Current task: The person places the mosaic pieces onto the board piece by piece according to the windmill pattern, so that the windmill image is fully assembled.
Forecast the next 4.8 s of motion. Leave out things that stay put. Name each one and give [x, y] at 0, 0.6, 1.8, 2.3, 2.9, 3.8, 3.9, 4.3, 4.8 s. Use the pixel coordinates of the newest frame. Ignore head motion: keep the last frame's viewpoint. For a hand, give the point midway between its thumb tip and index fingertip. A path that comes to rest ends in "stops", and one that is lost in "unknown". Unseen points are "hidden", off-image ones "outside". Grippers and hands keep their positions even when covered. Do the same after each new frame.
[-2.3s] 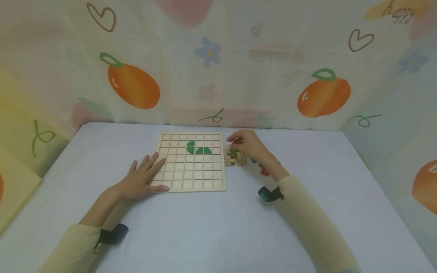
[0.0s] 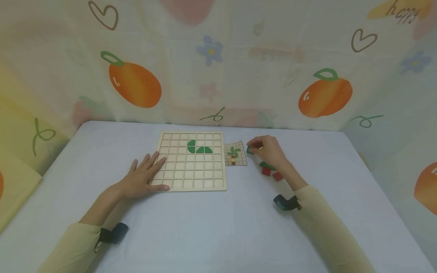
green quarter-circle mosaic piece: [250, 151] [230, 151] [202, 157] stops
right hand: [244, 148] [225, 148] [197, 153] [194, 154] [194, 156] [219, 150] [224, 151] [246, 158] [259, 163]

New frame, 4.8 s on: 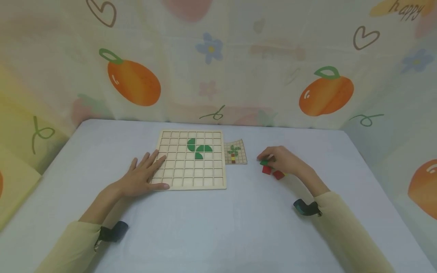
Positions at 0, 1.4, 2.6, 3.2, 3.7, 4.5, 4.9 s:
green quarter-circle mosaic piece: [264, 162] [264, 164] [234, 161] [205, 162] [199, 163] stops
right hand: [259, 161] [257, 167] [229, 161] [202, 159] [195, 159] [193, 161] [194, 163]

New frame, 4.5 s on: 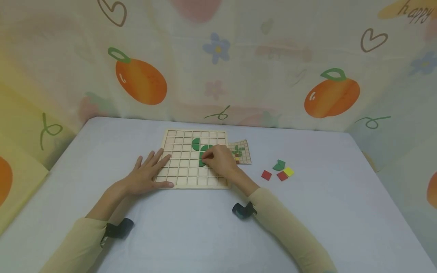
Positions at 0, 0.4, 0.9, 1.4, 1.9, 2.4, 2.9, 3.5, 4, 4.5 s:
right hand: [198, 160] [198, 162] [203, 158] [222, 155] [243, 153] [266, 156] [276, 162] [277, 166] stops

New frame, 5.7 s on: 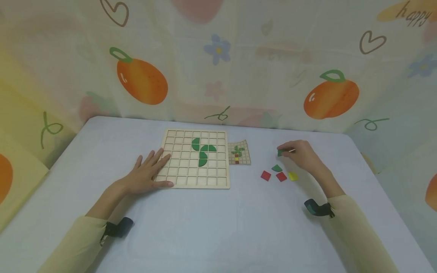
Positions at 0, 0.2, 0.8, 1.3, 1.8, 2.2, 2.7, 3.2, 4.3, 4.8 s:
green quarter-circle mosaic piece: [279, 153] [275, 151] [260, 147] [246, 148] [225, 153] [208, 157] [199, 155] [193, 154] stops
right hand: [275, 152] [271, 150] [257, 146] [242, 146] [221, 152] [206, 154] [196, 153] [190, 150] [189, 154] [196, 153]

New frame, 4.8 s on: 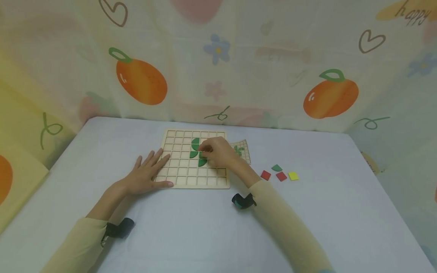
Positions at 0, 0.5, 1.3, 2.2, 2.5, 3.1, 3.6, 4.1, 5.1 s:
green quarter-circle mosaic piece: [277, 168] [277, 168] [277, 168] [277, 168] [276, 167] [277, 165] [270, 158] [258, 156] [230, 153]
right hand: [196, 153] [210, 155] [243, 154] [269, 164] [270, 166] [270, 166] [265, 159] [253, 155] [226, 152]

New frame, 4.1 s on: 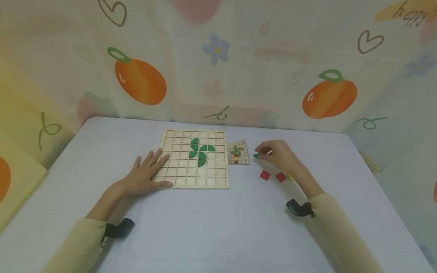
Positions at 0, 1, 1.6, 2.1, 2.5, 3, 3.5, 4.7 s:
green quarter-circle mosaic piece: [257, 156] [229, 153] [211, 153] [193, 154] [187, 153] stops
right hand: [252, 155] [226, 152] [207, 152] [190, 153] [182, 152] stops

